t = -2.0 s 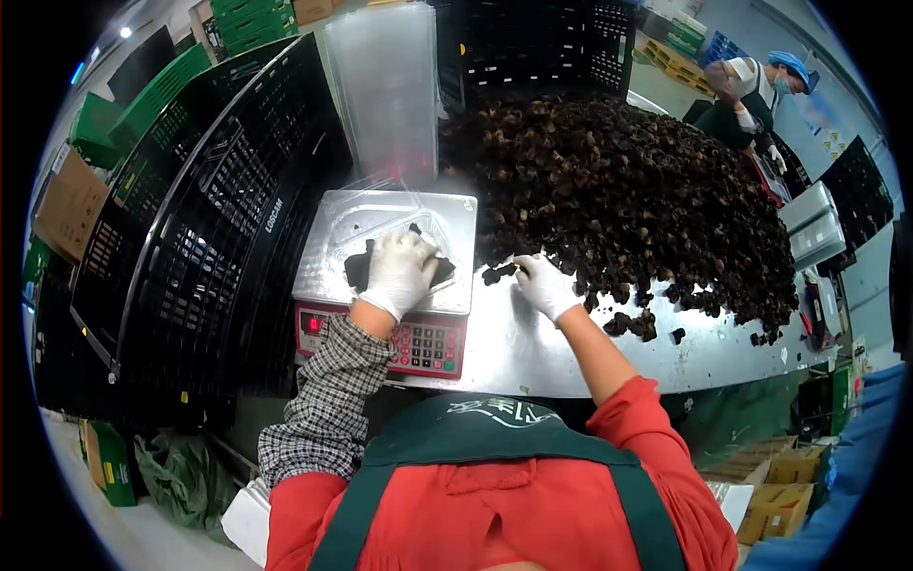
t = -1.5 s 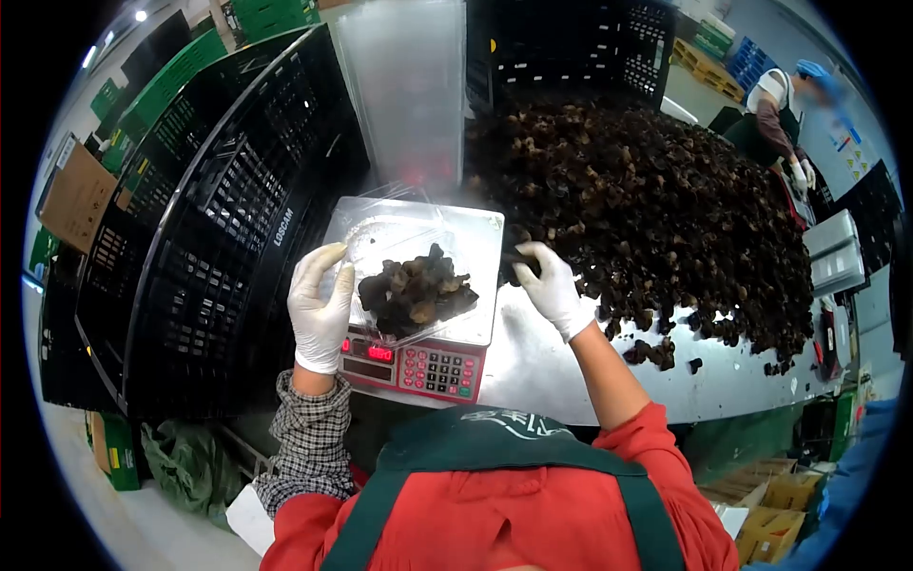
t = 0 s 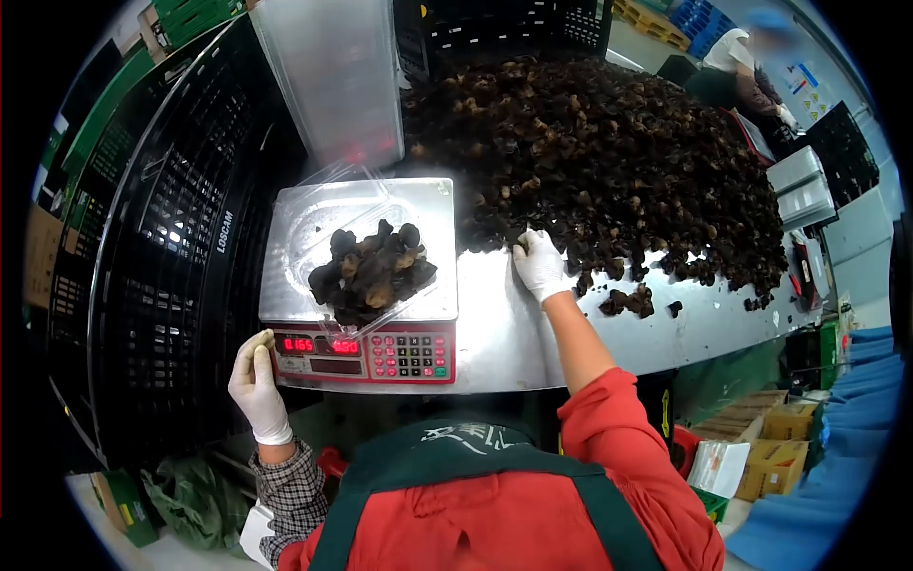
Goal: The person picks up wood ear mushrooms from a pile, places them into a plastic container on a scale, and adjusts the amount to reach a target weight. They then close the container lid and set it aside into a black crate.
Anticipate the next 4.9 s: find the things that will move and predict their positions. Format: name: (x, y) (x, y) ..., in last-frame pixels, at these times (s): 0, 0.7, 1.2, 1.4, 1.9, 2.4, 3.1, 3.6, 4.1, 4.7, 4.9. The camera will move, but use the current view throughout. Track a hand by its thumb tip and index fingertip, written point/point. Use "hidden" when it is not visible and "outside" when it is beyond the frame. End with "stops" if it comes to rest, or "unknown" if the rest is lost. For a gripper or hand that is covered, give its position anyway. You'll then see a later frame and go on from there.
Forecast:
clear plastic clamshell container: (359, 254) (359, 254) (359, 254) (359, 254) (360, 258) (360, 275) (354, 222) hidden (139, 206) hidden hidden
left hand: (259, 346)/(264, 332) (266, 354)/(272, 341) (252, 347)/(258, 336) (237, 350)/(241, 337) (330, 333)/(315, 307) (300, 322)/(313, 317) (289, 319)/(274, 298) unknown
right hand: (516, 248)/(523, 243) (542, 245)/(543, 234) (523, 268)/(519, 257) (518, 250)/(515, 245) (409, 161)/(405, 174) (411, 270)/(400, 262) (438, 272)/(445, 259) (505, 176)/(484, 148) (614, 298)/(606, 300) (575, 338)/(577, 340) (577, 341)/(578, 340)

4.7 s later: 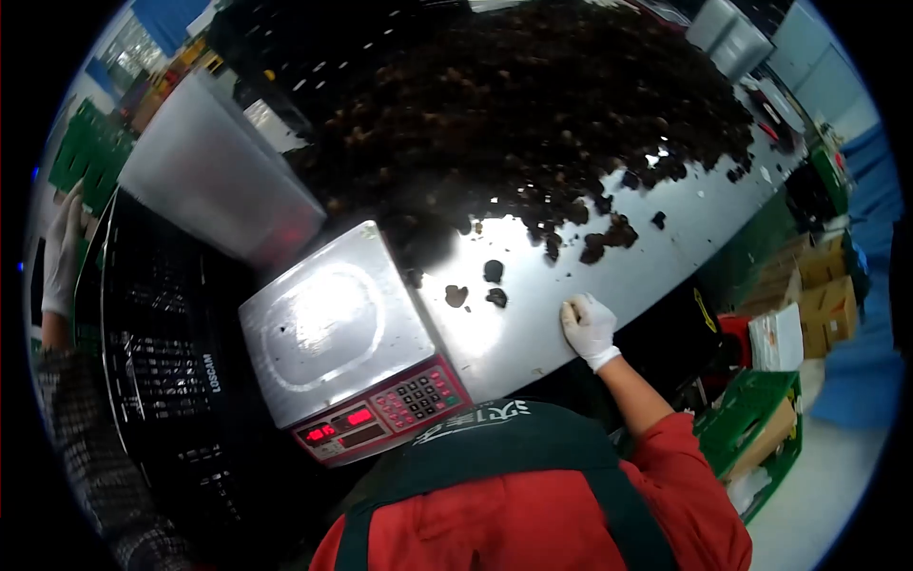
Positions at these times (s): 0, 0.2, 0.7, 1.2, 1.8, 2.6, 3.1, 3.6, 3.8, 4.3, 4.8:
clear plastic clamshell container: hidden hidden hidden (292, 350) (316, 364) stops
small handful of wood ear mushrooms: hidden hidden hidden hidden hidden (581, 267) (551, 304) (336, 351) (338, 349) stops
left hand: (77, 205)/(75, 187) (139, 154)/(134, 140) (108, 147)/(98, 154) (347, 425)/(329, 431) (512, 282)/(494, 263) (552, 247)/(583, 237) (522, 284)/(545, 271) (332, 330)/(306, 327) (432, 270)/(409, 248) (566, 256)/(553, 235) (561, 207)/(553, 186)
right hand: (567, 304)/(570, 305) (569, 307)/(570, 306) (568, 307)/(570, 307) (596, 250)/(597, 227) (639, 250)/(638, 234) (646, 239)/(639, 223) (598, 292)/(580, 253) (581, 226)/(572, 199) (528, 231)/(514, 208) (615, 182)/(607, 163) (595, 182)/(587, 172)

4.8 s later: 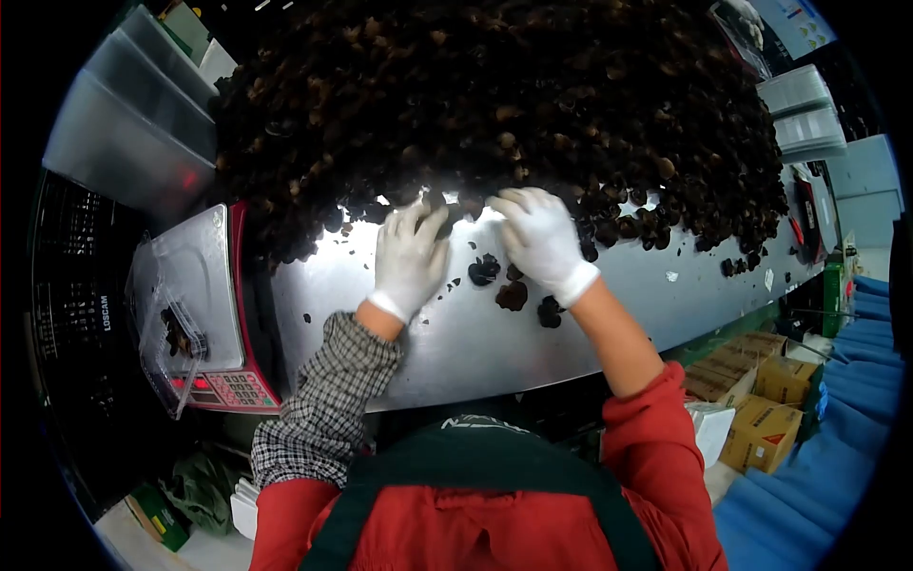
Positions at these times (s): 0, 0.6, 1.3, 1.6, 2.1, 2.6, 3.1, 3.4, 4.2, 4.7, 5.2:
large handful of wood ear mushrooms: hidden hidden (519, 309) (517, 315) (539, 302) (554, 293) (547, 299) (559, 299) (559, 299) (564, 301) (567, 303)
left hand: (444, 240)/(441, 211) (428, 228)/(433, 210) (443, 274)/(437, 250) (437, 241)/(442, 225) (532, 353)/(531, 291) (535, 352)/(529, 286) (536, 351)/(527, 285) (535, 354)/(526, 285) (536, 354)/(530, 287) (543, 354)/(544, 282) (549, 356)/(557, 291)
right hand: (505, 223)/(498, 207) (635, 354)/(639, 337) (544, 308)/(533, 296) (538, 302)/(522, 288) (561, 320)/(545, 291) (586, 296)/(573, 280) (569, 292)/(556, 277) (544, 214)/(534, 199) (650, 322)/(643, 304) (603, 289)/(593, 270) (546, 263)/(548, 250)

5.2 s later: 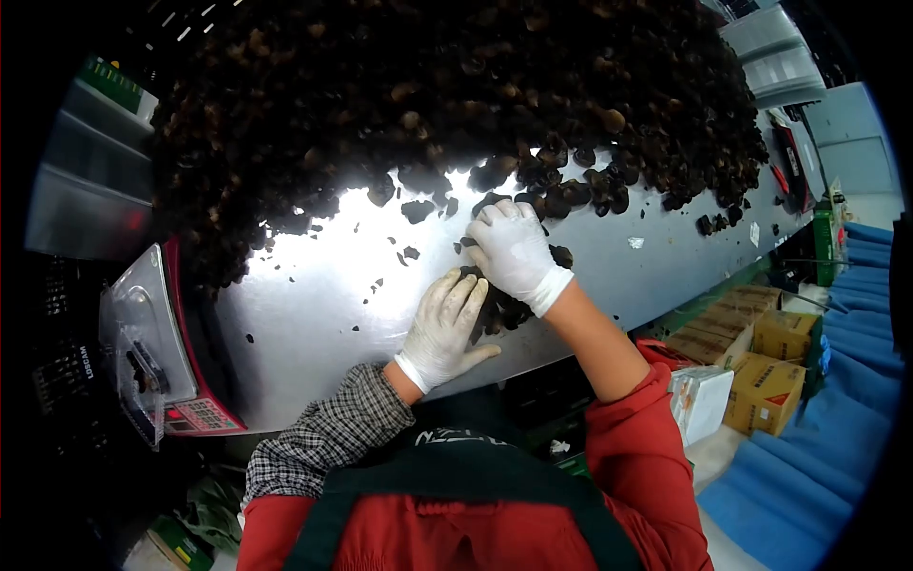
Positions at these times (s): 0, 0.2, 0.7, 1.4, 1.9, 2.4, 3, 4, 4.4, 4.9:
large handful of wood ear mushrooms: (504, 297) (504, 297) (504, 297) (509, 287) (536, 277) (539, 286) (340, 224) (142, 379) stops
few wood ear mushroom pieces: hidden hidden hidden hidden hidden hidden hidden hidden (498, 225) (472, 198)
single wood ear mushroom piece: hidden hidden hidden hidden hidden hidden (483, 279) (483, 279) (484, 272) (505, 292)
right hand: (474, 248)/(475, 233) (609, 298)/(614, 288) (529, 215)/(543, 177) (503, 275)/(490, 249) (552, 267)/(574, 201) (545, 311)/(548, 248) (349, 277)/(299, 203) (148, 404)/(105, 370) (484, 281)/(509, 264) (486, 219)/(496, 173)

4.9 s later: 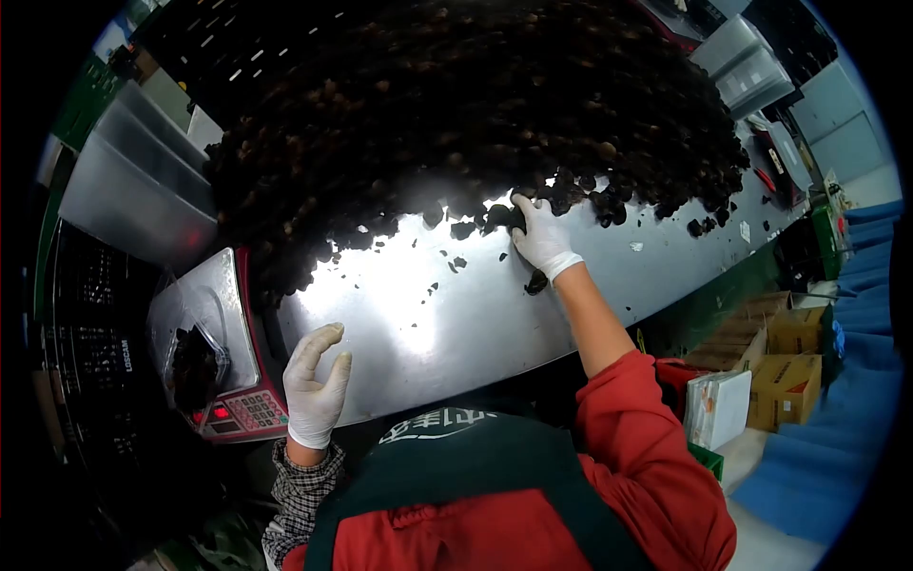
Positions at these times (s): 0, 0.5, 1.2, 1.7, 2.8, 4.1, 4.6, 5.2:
clear plastic clamshell container: (190, 357) (190, 357) (190, 357) (190, 357) (190, 357) (199, 362) hidden (79, 402)
large handful of wood ear mushrooms: (193, 368) (193, 368) (193, 368) (193, 368) (193, 368) (202, 356) hidden (82, 400)
few wood ear mushroom pieces: (505, 217) (426, 368) hidden hidden hidden hidden hidden hidden
single wood ear mushroom piece: (536, 281) (536, 281) (256, 347) (197, 398) hidden hidden hidden hidden
left hand: (345, 357)/(340, 335) (407, 343)/(438, 342) (179, 418)/(179, 411) (124, 407)/(127, 394) (156, 407)/(151, 398) (199, 413)/(196, 409) unknown
right hand: (516, 233)/(521, 197) (441, 360)/(429, 333) (261, 347)/(261, 340) (203, 392)/(200, 381) (157, 351)/(162, 341) (232, 362)/(231, 347) (84, 466)/(79, 452) (281, 306)/(289, 294)

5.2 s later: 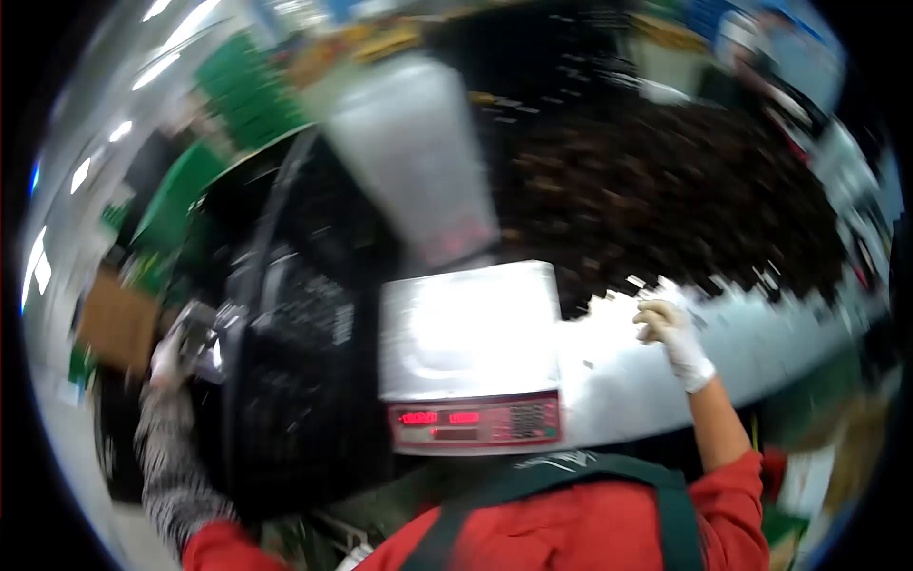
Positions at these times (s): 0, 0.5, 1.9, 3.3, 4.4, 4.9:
left hand: (180, 327)/(190, 331) (190, 320)/(187, 320) (486, 418)/(482, 405) (629, 282)/(631, 273) (661, 314)/(642, 285) (664, 309)/(644, 281)
right hand: (645, 313)/(636, 309) (641, 387)/(640, 385) (629, 320)/(623, 304) (653, 294)/(650, 278) (706, 283)/(700, 276) (721, 314)/(722, 298)

